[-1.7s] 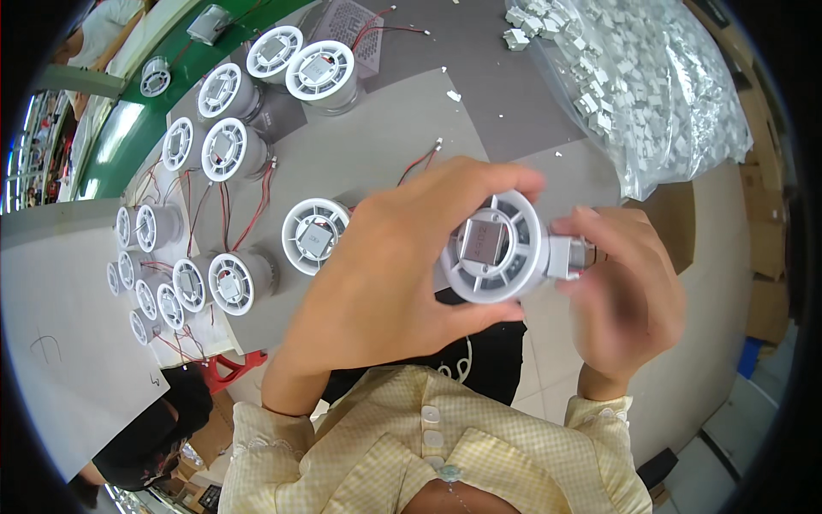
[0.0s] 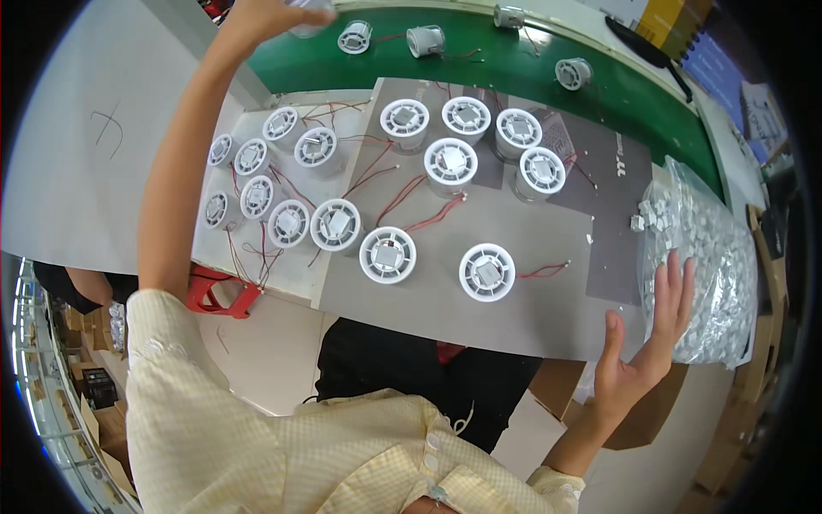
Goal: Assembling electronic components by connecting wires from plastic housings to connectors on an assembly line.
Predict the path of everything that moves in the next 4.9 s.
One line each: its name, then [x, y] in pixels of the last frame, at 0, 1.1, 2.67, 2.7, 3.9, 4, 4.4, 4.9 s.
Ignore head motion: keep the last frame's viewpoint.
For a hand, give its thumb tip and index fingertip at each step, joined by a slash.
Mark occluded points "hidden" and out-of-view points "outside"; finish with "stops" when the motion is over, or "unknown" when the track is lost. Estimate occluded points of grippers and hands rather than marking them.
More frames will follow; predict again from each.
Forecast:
white round housing with wires: [308, 15] outside [535, 283] stops
small white plastic connector: hidden hidden [646, 282] [645, 281] [648, 300] [654, 295] [652, 297] [649, 308]
left hand: [364, 39]/outside outside [566, 318]/[583, 308] [566, 317]/[587, 305] [639, 293]/[634, 288] [636, 291]/[632, 284] [640, 294]/[636, 291] [637, 305]/[633, 304]
right hand: [624, 308]/[667, 263] [640, 310]/[681, 265] [643, 292]/[647, 275] [643, 292]/[648, 275] [652, 307]/[655, 274] [663, 315]/[664, 275] [645, 306]/[668, 279] [643, 320]/[661, 291]

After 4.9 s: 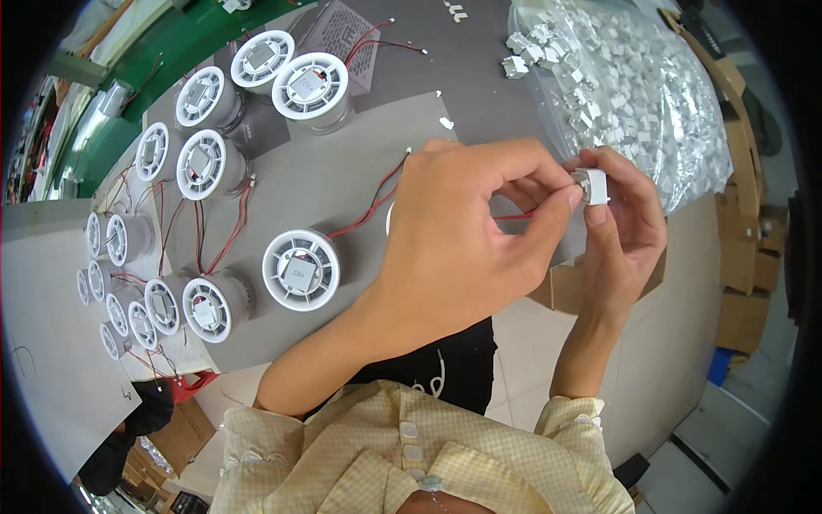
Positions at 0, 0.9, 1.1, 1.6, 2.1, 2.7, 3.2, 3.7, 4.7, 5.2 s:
white round housing with wires: [398, 221] [398, 221] [398, 221] [398, 221] [466, 265] [467, 299] hidden hidden [61, 172] [61, 172]
white round housing with wires: [113, 99] [113, 99] [113, 99] [113, 99] [113, 99] [113, 99] [113, 99] [62, 147] [344, 52] [548, 195]
small white plastic connector: [592, 186] [552, 227] [562, 238] [528, 241] [510, 259] [518, 288] hidden hidden hidden hidden
left hand: [567, 196]/[559, 197] [515, 251]/[542, 193] [481, 243]/[483, 236] [477, 253]/[507, 216] [465, 296]/[494, 222] [472, 310]/[475, 214] [75, 124]/[59, 133] [100, 88]/[89, 117] [157, 236]/[92, 148] [488, 255]/[543, 260]
right hand: [589, 208]/[602, 153] [567, 239]/[565, 206] [562, 262]/[569, 227] [533, 255]/[540, 230] [511, 267]/[521, 242] [578, 316]/[647, 201] [592, 217]/[612, 147] [581, 206]/[583, 161] unknown

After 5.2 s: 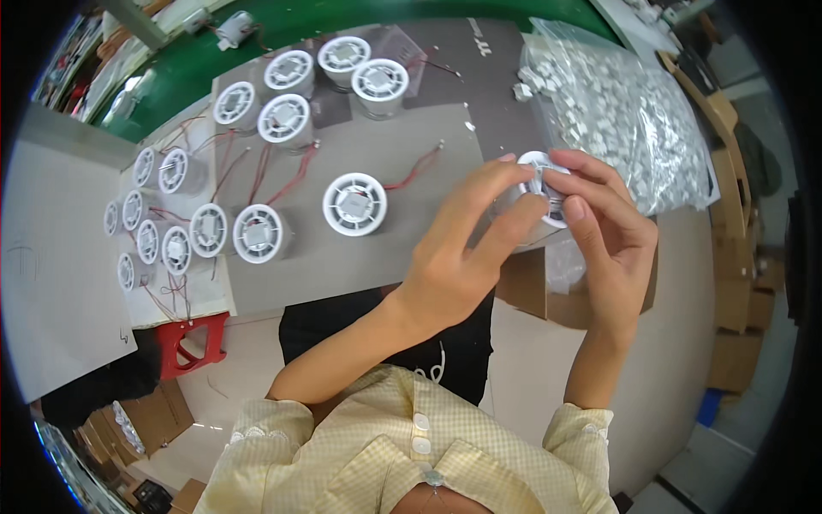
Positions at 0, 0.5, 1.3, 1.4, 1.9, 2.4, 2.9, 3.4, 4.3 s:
white round housing with wires: [545, 189] [558, 279] [495, 215] [494, 221] [451, 186] [441, 190] [416, 200] stops
small white plastic connector: hidden hidden hidden hidden hidden hidden [540, 113] [522, 157] [573, 180]
left hand: [499, 213]/[538, 200] [508, 288]/[534, 285] [476, 257]/[506, 189] [483, 260]/[516, 178] [469, 225]/[469, 187] [478, 219]/[478, 203] [499, 201]/[505, 192] [518, 160]/[517, 154] [513, 164]/[511, 154]
right hand: [568, 204]/[555, 180] [557, 323]/[567, 273] [482, 258]/[489, 202] [485, 241]/[496, 186] [510, 252]/[504, 244] [548, 191]/[541, 192] [532, 102]/[533, 89] [525, 156]/[520, 126] [564, 161]/[547, 124]

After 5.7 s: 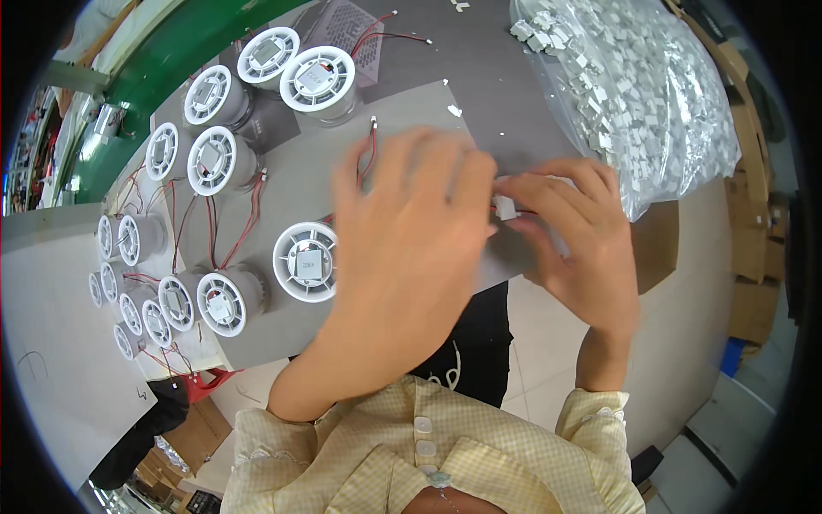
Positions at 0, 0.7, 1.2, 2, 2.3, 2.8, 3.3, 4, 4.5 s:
white round housing with wires: hidden [453, 237] [500, 229] [96, 127] [83, 149] stops
white round housing with wires: [109, 118] [109, 118] [109, 118] [109, 118] [105, 132] hidden [588, 297] [464, 209] [387, 218]
small white plastic connector: [505, 206] [501, 236] [533, 220] [162, 129] [93, 129] stops
left hand: [464, 217]/[475, 171] [474, 276]/[472, 193] [500, 267]/[497, 199] [161, 67]/[137, 78] [111, 105]/[101, 135] [64, 111]/[45, 116] [561, 378]/[646, 388] [453, 261]/[508, 221] [508, 208]/[516, 148]
right hand: [525, 225]/[513, 193] [513, 252]/[512, 218] [529, 234]/[523, 199] [607, 193]/[607, 129] [592, 171]/[586, 115] [607, 174]/[617, 95] [582, 299]/[574, 191] [534, 180]/[522, 168] [555, 151]/[545, 118]

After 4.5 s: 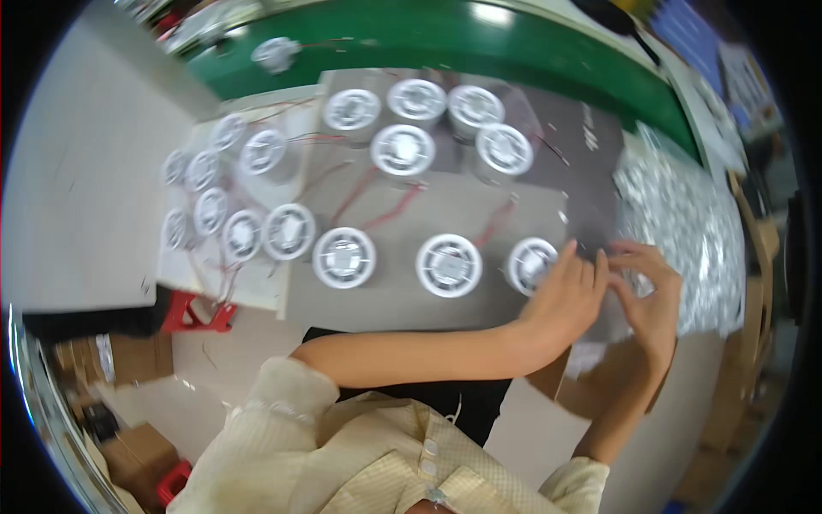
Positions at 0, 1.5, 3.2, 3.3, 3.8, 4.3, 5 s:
small white plastic connector: hidden [589, 280] [630, 296] [632, 295] [632, 295] [622, 290] [621, 301]
left hand: [566, 297]/[589, 258] [573, 273]/[586, 276] [610, 285]/[603, 282] [609, 284]/[603, 281] [608, 286]/[605, 277] [608, 284]/[609, 275] [599, 294]/[590, 305]
right hand: [611, 270]/[614, 246] [587, 288]/[596, 269] [618, 301]/[642, 281] [619, 304]/[642, 282] [632, 299]/[634, 274] [617, 299]/[633, 273] [612, 308]/[633, 283]

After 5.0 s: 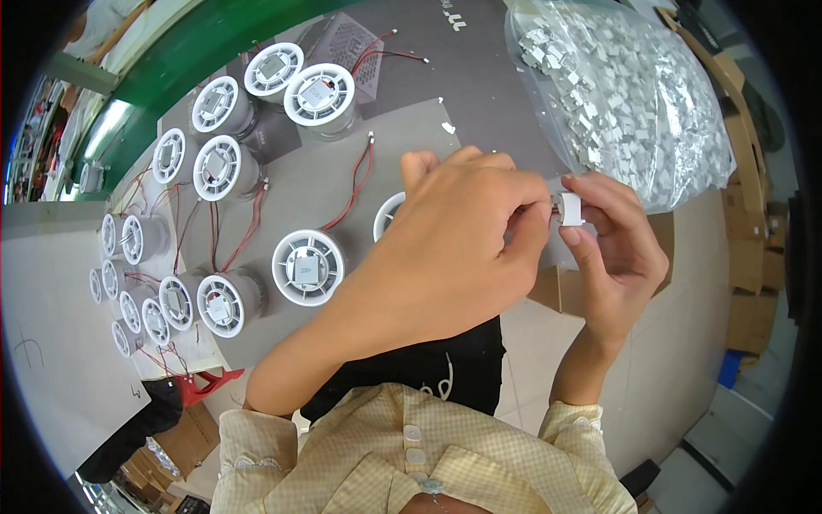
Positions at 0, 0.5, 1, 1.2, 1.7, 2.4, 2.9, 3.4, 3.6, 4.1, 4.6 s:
white round housing with wires: [396, 221] [396, 221] [396, 221] [396, 221] [396, 221] hidden hidden [426, 249] [428, 249] [427, 253] [434, 263]
small white plastic connector: [569, 209] [549, 215] [564, 175] [559, 176] [546, 179] [532, 186] [525, 191] [499, 215] [512, 221] [479, 227] [473, 248]
left hand: [528, 216]/[522, 234] [524, 227]/[559, 166] [544, 191]/[546, 160] [523, 192]/[532, 135] [503, 191]/[501, 170] [472, 203]/[488, 185] [494, 220]/[507, 168] [435, 289]/[464, 199] [435, 292]/[462, 200] [428, 287]/[442, 206] [443, 301]/[453, 220]
right hand: [559, 223]/[578, 179] [544, 230]/[556, 188] [567, 191]/[570, 160] [561, 186]/[565, 152] [544, 190]/[548, 157] [532, 204]/[539, 169] [522, 211]/[531, 163] [513, 231]/[498, 195] [513, 240]/[505, 202] [497, 241]/[491, 205] [483, 261]/[476, 234]

